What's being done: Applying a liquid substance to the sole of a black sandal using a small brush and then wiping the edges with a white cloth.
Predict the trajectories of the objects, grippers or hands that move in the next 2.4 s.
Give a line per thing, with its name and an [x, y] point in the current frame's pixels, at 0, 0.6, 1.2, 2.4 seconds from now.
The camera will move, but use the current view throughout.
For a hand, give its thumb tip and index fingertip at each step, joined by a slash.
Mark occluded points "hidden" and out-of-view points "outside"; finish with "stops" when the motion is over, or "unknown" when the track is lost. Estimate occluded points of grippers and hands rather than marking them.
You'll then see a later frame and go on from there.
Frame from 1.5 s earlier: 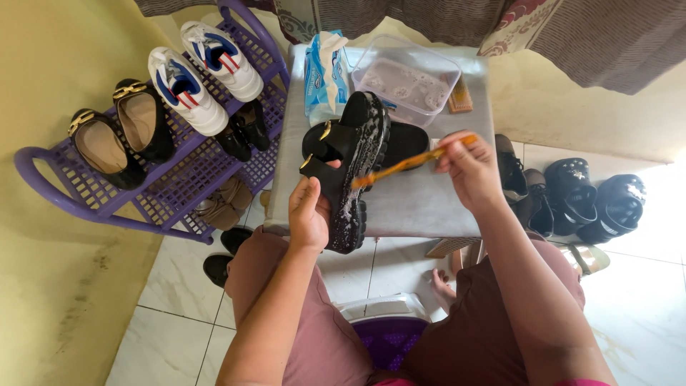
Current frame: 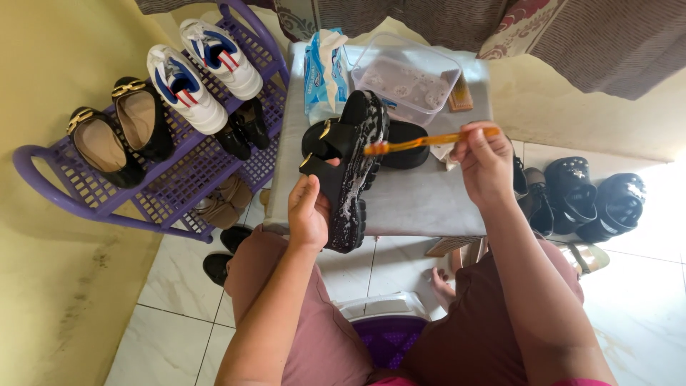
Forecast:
orange toothbrush: [431, 140] [419, 162] [430, 144] [399, 189]
right hand: [476, 130]/[464, 128] [457, 141]/[448, 143] [474, 130]/[461, 130] [425, 165]/[421, 163]

